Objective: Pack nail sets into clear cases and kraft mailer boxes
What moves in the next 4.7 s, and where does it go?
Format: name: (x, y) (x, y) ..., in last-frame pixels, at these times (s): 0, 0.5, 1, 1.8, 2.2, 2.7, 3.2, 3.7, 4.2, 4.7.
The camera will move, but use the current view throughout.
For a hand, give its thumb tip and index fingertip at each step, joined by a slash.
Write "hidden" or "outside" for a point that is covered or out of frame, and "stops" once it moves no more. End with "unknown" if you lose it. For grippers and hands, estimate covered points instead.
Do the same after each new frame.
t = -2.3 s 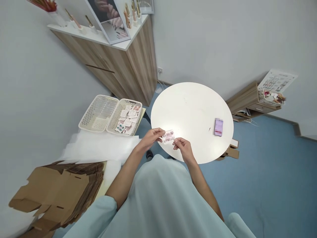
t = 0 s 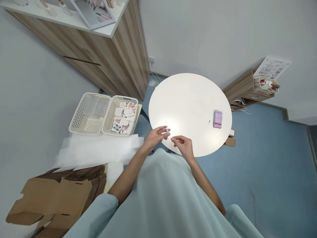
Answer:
card of pink press-on nails: (167, 132) (170, 132) (173, 132) (173, 135) stops
left hand: (171, 133)/(169, 127) (169, 134)/(167, 128) (169, 133)/(168, 128) (169, 136)/(167, 134) (168, 133)/(167, 135) (170, 132)/(167, 131) (172, 138)/(174, 128) (173, 137)/(170, 128) (170, 135)/(168, 128) (171, 137)/(169, 131)
right hand: (172, 138)/(172, 139) (172, 136)/(173, 139) (176, 135)/(177, 139) (176, 133)/(177, 135) (177, 133)/(176, 133) (177, 139)/(177, 135) (176, 141)/(175, 139) (173, 141)/(174, 139) (176, 137)/(177, 139) (177, 138)/(178, 140)

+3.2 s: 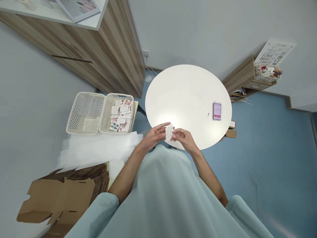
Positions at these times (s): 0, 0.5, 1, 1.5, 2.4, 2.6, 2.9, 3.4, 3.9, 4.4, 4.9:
card of pink press-on nails: (169, 133) (167, 131) (170, 128) (170, 130) (159, 129) stops
clear hinged plastic case: hidden hidden hidden hidden hidden hidden hidden hidden hidden (94, 120) (104, 114)
left hand: (168, 133)/(171, 123) (169, 131)/(167, 123) (166, 130)/(164, 123) (168, 132)/(166, 126) (156, 130)/(156, 127) (153, 131)/(153, 127) (140, 129)/(141, 125) (96, 124)/(95, 120) (94, 118)/(96, 113) (94, 121)/(95, 119) (97, 115)/(94, 115)
right hand: (172, 136)/(172, 134) (170, 136)/(171, 134) (173, 132)/(174, 134) (174, 132)/(175, 134) (163, 127)/(162, 129) (164, 127)/(163, 127) (156, 126)/(155, 127) (129, 123)/(130, 123) (126, 124)/(128, 124) (130, 123)/(131, 123) (137, 123)/(137, 123)

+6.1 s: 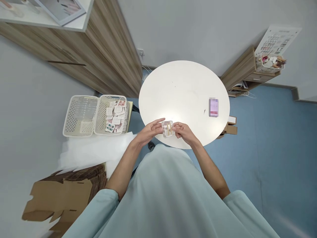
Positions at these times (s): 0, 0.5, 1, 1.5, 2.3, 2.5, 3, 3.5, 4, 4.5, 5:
card of pink press-on nails: (153, 128) (153, 128) (153, 128) (153, 128) (153, 128) (153, 128) (153, 128) (153, 128) (152, 128) (163, 123) (162, 131)
clear hinged plastic case: (168, 128) (157, 130) (153, 133) (154, 135) (157, 130) (159, 129) (158, 130) (143, 133) (131, 139) (143, 131) (162, 127)
left hand: (165, 128)/(166, 119) (156, 133)/(157, 121) (153, 137)/(153, 125) (154, 137)/(155, 126) (151, 133)/(154, 123) (151, 134)/(154, 123) (153, 134)/(156, 130) (141, 134)/(142, 127) (128, 140)/(128, 134) (139, 132)/(141, 126) (157, 127)/(160, 121)
right hand: (172, 127)/(172, 128) (158, 135)/(162, 129) (151, 141)/(157, 133) (152, 142)/(158, 136) (162, 134)/(165, 131) (166, 129)/(167, 128) (164, 122)/(166, 124) (152, 119)/(153, 120) (154, 130)/(155, 125) (165, 123)/(167, 120) (165, 130)/(167, 126)

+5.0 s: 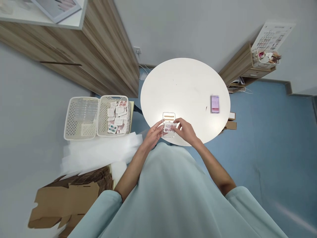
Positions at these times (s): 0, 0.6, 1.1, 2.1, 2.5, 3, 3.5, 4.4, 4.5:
card of pink press-on nails: (169, 128) (172, 133) (171, 138) (168, 131) (163, 128) hidden hidden hidden hidden
clear hinged plastic case: (169, 124) (172, 126) (171, 130) (168, 130) (163, 127) (157, 125) stops
left hand: (164, 125)/(166, 119) (168, 127)/(169, 120) (166, 131)/(167, 124) (163, 128)/(164, 122) (160, 131)/(158, 127) (154, 129)/(153, 126) (152, 128)/(152, 126) (109, 152)/(105, 150) (107, 153)/(106, 151)
right hand: (172, 127)/(173, 124) (174, 131)/(174, 128) (177, 115)/(176, 119) (173, 134)/(174, 139) (167, 132)/(168, 136) (160, 129)/(161, 132) (160, 128)/(162, 133) (117, 147)/(119, 148) (116, 148)/(118, 150)

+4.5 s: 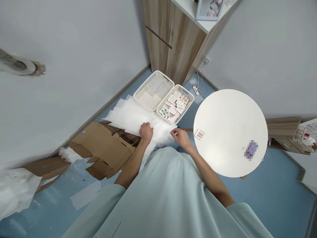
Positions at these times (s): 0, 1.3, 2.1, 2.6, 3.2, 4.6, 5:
white foam wrapping sheet: (147, 124) (209, 124) (247, 148) (251, 146) (248, 146) (225, 140) (223, 140)
left hand: (152, 128)/(150, 125) (204, 128)/(201, 122) (243, 151)/(238, 147) (244, 149)/(243, 148) (243, 149)/(242, 145) (222, 127)/(217, 122) unknown
right hand: (171, 132)/(171, 134) (216, 137)/(215, 140) (251, 157)/(246, 157) (257, 157)/(247, 155) (249, 156)/(247, 155) (233, 146)/(230, 150) (233, 143)/(229, 146)

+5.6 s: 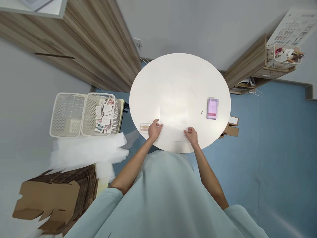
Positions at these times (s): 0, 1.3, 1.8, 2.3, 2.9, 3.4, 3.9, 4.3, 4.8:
clear hinged plastic case: (145, 128) (173, 131) (173, 132) (171, 132) (171, 132) (171, 132) (173, 134) (174, 136) (170, 129)
white foam wrapping sheet: (176, 118) (178, 118) (177, 119) (171, 112) (170, 111) (170, 112) (170, 113) (170, 115) (167, 111)
left hand: (162, 125)/(159, 120) (170, 136)/(174, 128) (169, 137)/(174, 129) (168, 130)/(168, 132) (165, 132)/(166, 133) (166, 132)/(168, 126) (173, 146)/(174, 133) (169, 144)/(174, 136) (169, 135)/(166, 128)
right hand: (184, 130)/(187, 129) (191, 133)/(191, 133) (187, 133)/(187, 135) (169, 135)/(169, 136) (176, 133)/(176, 133) (174, 132)/(176, 134) (174, 134)/(178, 138) (182, 139)/(177, 132) (176, 131)/(175, 129)

